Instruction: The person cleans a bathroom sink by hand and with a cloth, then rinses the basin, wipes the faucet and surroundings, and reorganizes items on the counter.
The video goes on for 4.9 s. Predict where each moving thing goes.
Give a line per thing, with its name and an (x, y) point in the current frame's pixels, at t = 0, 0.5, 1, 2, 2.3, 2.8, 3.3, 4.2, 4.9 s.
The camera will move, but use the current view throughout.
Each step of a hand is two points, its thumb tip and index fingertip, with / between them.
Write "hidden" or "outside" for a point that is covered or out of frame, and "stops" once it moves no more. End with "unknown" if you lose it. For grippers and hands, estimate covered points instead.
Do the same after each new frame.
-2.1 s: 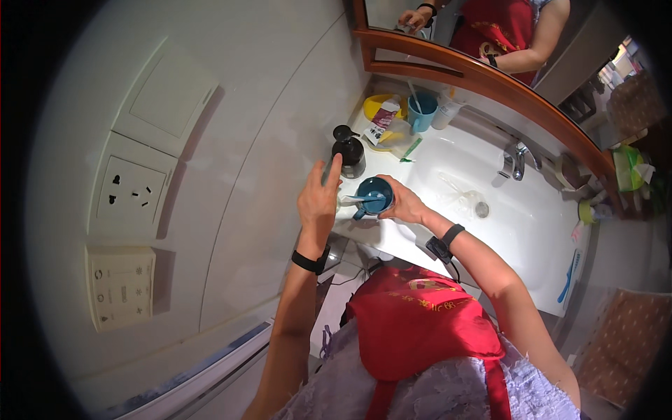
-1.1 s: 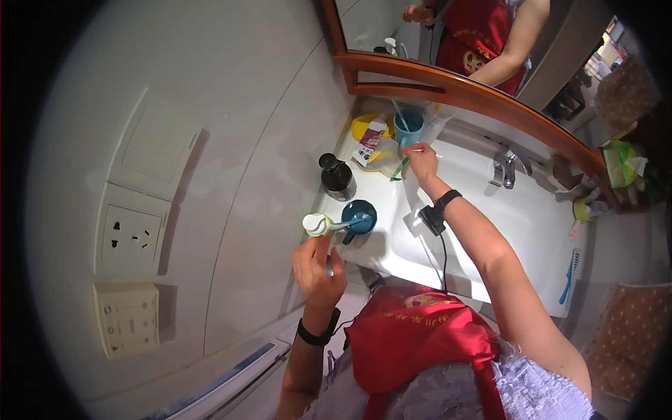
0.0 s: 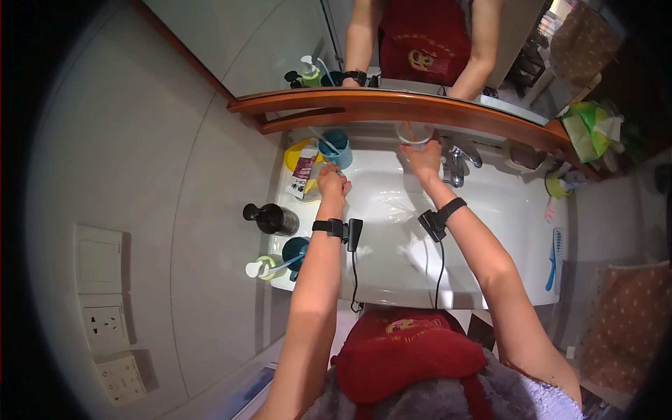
light blue dotted mug with toothbrush: (335, 148) (340, 173) (352, 250) (341, 251) (344, 246) (339, 241) (342, 245) (338, 236) (340, 239)
left hand: (328, 159)/(334, 164) (331, 189)/(339, 194) (336, 267)/(347, 273) (330, 273)/(337, 279) (330, 268)/(340, 273) (323, 264)/(334, 271) (322, 267)/(335, 277) (323, 260)/(333, 269) (327, 266)/(337, 272)
right hand: (394, 143)/(413, 137) (412, 156)/(429, 151) (406, 239)/(400, 224) (351, 172)/(357, 149) (344, 177)/(339, 154) (395, 247)/(388, 227) (415, 222)/(420, 222) (378, 169)/(388, 148) (331, 169)/(332, 147)

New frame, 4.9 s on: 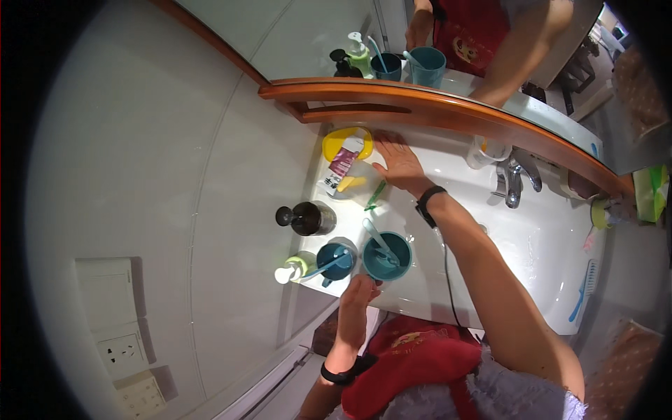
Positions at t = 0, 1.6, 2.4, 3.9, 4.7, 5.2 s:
light blue dotted mug with toothbrush: (386, 256) (392, 281) (392, 277) (387, 260) (413, 255) (389, 255)
left hand: (366, 278)/(376, 285) (368, 304)/(379, 312) (367, 297)/(378, 306) (365, 282)/(375, 292) (385, 277)/(391, 282) (369, 278)/(376, 281)
right hand: (377, 161)/(379, 136) (450, 227)/(454, 208) (430, 208)/(428, 195) (437, 233)/(429, 209) (416, 165)/(411, 155) (348, 127)/(343, 119)

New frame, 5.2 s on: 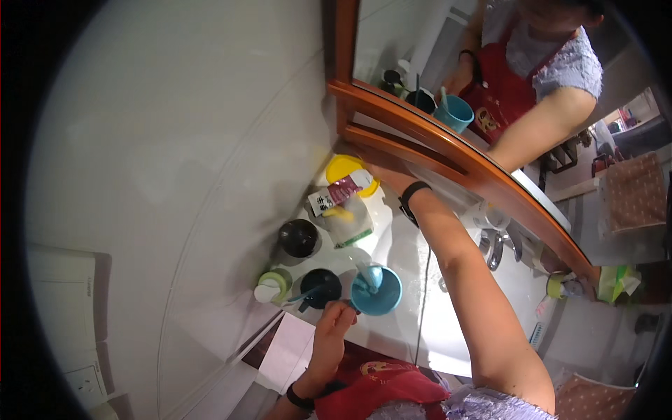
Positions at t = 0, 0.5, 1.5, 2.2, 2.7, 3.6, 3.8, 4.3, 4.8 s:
light blue dotted mug with toothbrush: (376, 290) (395, 285) (382, 287) (391, 287) (391, 298) (387, 299) (390, 295) (376, 290) (400, 289)
left hand: (352, 308)/(357, 312) (367, 302)/(373, 309) (355, 305)/(365, 305) (364, 304)/(374, 306) (366, 317)/(374, 317) (355, 318)/(365, 318) (360, 314)/(368, 317) (352, 306)/(361, 311) (372, 304)/(381, 309)
right hand: (357, 148)/(354, 138) (414, 179)/(410, 162) (391, 164)/(384, 147) (415, 178)/(413, 163) (418, 272)/(415, 259) (408, 259)/(411, 260) (416, 189)/(417, 189) (362, 146)/(359, 138) (427, 189)/(426, 177)

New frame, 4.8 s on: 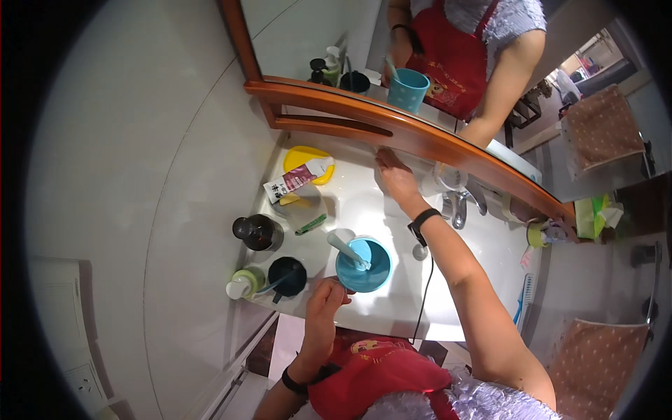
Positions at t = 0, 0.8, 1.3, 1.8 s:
light blue dotted mug with toothbrush: (363, 265) (363, 270) (353, 264) (346, 261)
left hand: (338, 285)/(349, 288) (338, 291)/(347, 294) (329, 287)/(339, 284) (325, 280)/(337, 281)
right hand: (379, 165)/(376, 154) (383, 251)/(384, 245) (385, 229)/(387, 225) (369, 186)/(389, 169)

